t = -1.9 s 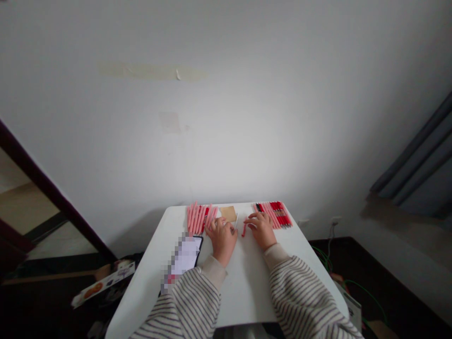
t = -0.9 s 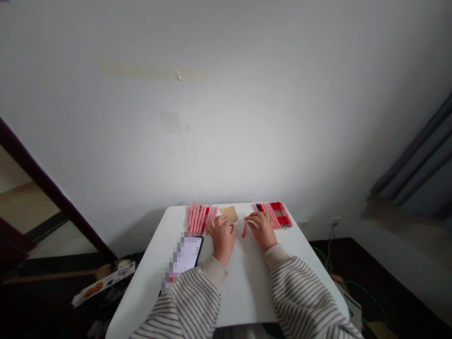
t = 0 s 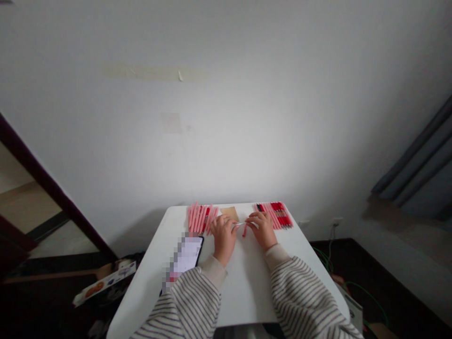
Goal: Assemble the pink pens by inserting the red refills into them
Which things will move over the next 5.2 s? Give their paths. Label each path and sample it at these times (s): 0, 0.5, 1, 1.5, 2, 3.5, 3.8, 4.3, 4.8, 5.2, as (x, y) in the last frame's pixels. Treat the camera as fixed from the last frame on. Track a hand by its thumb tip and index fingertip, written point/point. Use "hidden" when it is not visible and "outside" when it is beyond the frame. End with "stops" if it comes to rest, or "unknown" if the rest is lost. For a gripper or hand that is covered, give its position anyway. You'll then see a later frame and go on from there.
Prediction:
left hand: (237, 225)/(236, 224) (237, 225)/(237, 224) (233, 225)/(234, 223) (229, 227)/(227, 226) (226, 226)/(227, 227) (230, 224)/(232, 224) stops

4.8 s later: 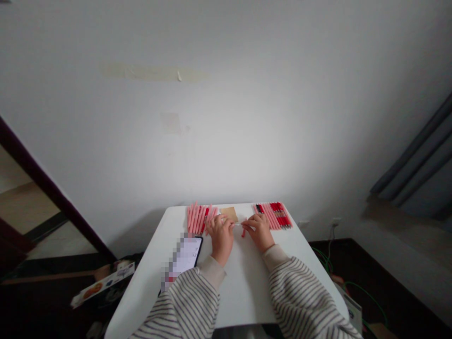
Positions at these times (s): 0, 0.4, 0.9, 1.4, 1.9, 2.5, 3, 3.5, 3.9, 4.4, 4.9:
left hand: (232, 224)/(235, 224) (232, 224)/(233, 221) (224, 225)/(223, 223) (222, 225)/(218, 225) (222, 225)/(218, 224) (234, 222)/(228, 222) (234, 223)/(230, 223) (232, 225)/(231, 223) (235, 226)/(234, 225) stops

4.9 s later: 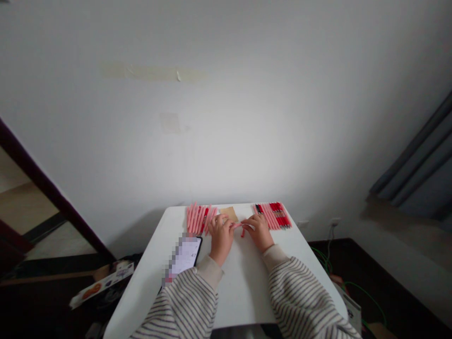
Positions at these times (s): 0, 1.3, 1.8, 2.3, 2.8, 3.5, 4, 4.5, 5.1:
pink pen top with red clicker: (243, 232) (243, 232) (243, 232) (243, 232) (243, 232) (243, 233) (243, 224) (250, 215) (247, 217)
right hand: (244, 225)/(242, 223) (246, 224)/(244, 222) (247, 223)/(245, 216) (250, 224)/(247, 218) (250, 229)/(243, 224) (243, 231)/(239, 230) (246, 222)/(242, 221) (254, 217)/(252, 215) (251, 218)/(249, 216)

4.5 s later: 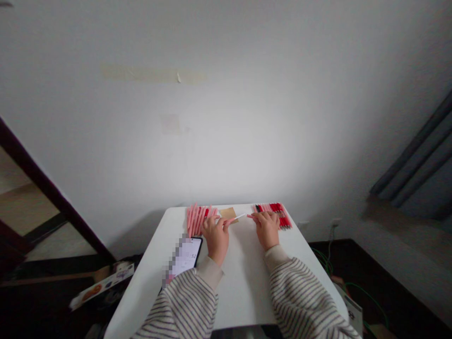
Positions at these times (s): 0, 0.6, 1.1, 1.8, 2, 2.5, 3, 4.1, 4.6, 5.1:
pink pen top with red clicker: (251, 216) (248, 218) (243, 222) stops
right hand: (254, 218)/(252, 216) (252, 218)/(250, 217) (247, 222)/(244, 220) (246, 223)/(242, 221) (246, 222)/(242, 221) (246, 223)/(242, 222) (246, 222)/(242, 221) (243, 225)/(242, 221) stops

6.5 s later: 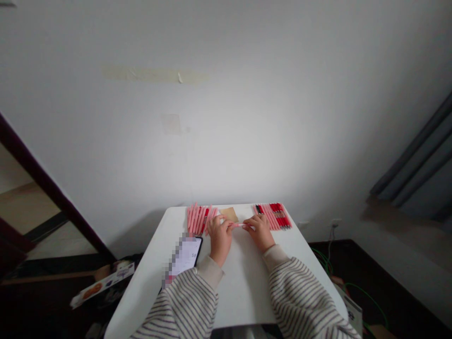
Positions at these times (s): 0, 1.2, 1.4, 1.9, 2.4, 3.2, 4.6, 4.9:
pink pen lower barrel: (234, 225) (234, 226) (234, 224) (234, 225) (234, 224) (234, 224) (249, 230) (250, 229)
pink pen top with red clicker: (243, 225) (243, 224) (243, 223) (243, 225) (243, 224) (243, 224) (260, 223) (260, 223)
left hand: (233, 224)/(234, 224) (234, 226)/(235, 225) (234, 225)/(234, 225) (235, 225)/(234, 226) (233, 225)/(233, 226) (234, 225)/(233, 225) (237, 233)/(237, 226) (238, 236)/(238, 227)
right hand: (243, 225)/(242, 224) (244, 224)/(242, 226) (243, 225)/(242, 221) (244, 224)/(242, 225) (243, 226)/(242, 223) (242, 225)/(242, 223) (279, 211)/(264, 217) (275, 212)/(267, 220)

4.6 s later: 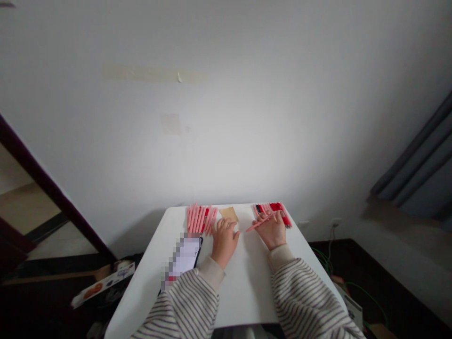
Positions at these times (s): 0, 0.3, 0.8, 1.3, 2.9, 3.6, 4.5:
pink pen lower barrel: (250, 229) (251, 228) (251, 228) (251, 228) (247, 215) (250, 221) (244, 228)
brown paper notepad: (229, 215) (229, 215) (229, 215) (229, 215) (233, 223) (237, 224) (237, 224)
right hand: (280, 210)/(265, 217) (276, 211)/(268, 219) (275, 210)/(270, 217) (275, 211)/(270, 216) (258, 213)/(254, 216) (246, 221)/(245, 221) (243, 227)/(243, 230)

